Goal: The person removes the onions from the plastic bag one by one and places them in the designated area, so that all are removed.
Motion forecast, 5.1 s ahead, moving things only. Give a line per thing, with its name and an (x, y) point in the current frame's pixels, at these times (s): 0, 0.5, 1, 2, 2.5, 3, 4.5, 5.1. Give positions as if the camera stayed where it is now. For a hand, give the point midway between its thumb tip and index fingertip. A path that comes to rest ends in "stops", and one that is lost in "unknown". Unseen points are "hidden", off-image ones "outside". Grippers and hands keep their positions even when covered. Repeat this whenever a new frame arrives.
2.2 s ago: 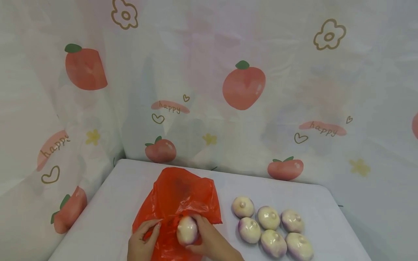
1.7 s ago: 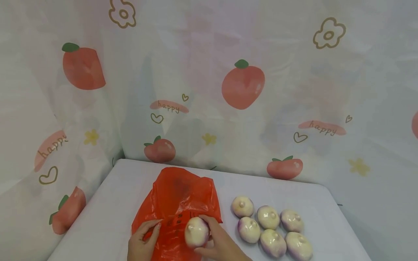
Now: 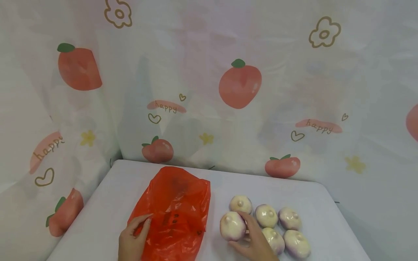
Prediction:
white and purple onion: (233, 226) (250, 223) (268, 217) (315, 227) (316, 229) hidden (314, 232) (314, 232)
right hand: (240, 225) (259, 221) (277, 217) (324, 226) (324, 227) unknown

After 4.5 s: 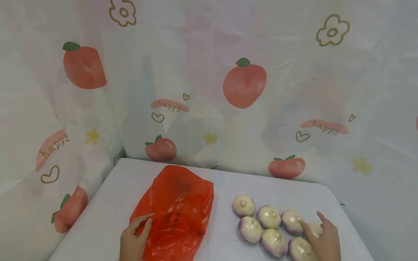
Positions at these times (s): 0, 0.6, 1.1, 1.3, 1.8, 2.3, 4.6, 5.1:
left hand: (160, 216) (160, 217) (161, 217) (161, 217) (163, 218) (165, 218) (168, 220) (168, 220)
right hand: (316, 216) (267, 209) (235, 211) (223, 215) (202, 228) (191, 228) unknown

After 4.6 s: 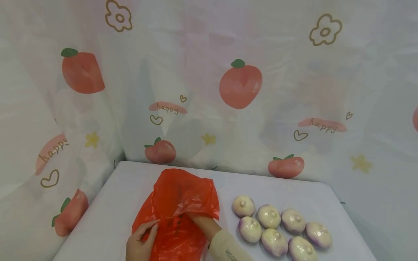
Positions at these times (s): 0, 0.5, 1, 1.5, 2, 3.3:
white and purple onion: hidden hidden hidden (182, 218) (190, 229) hidden

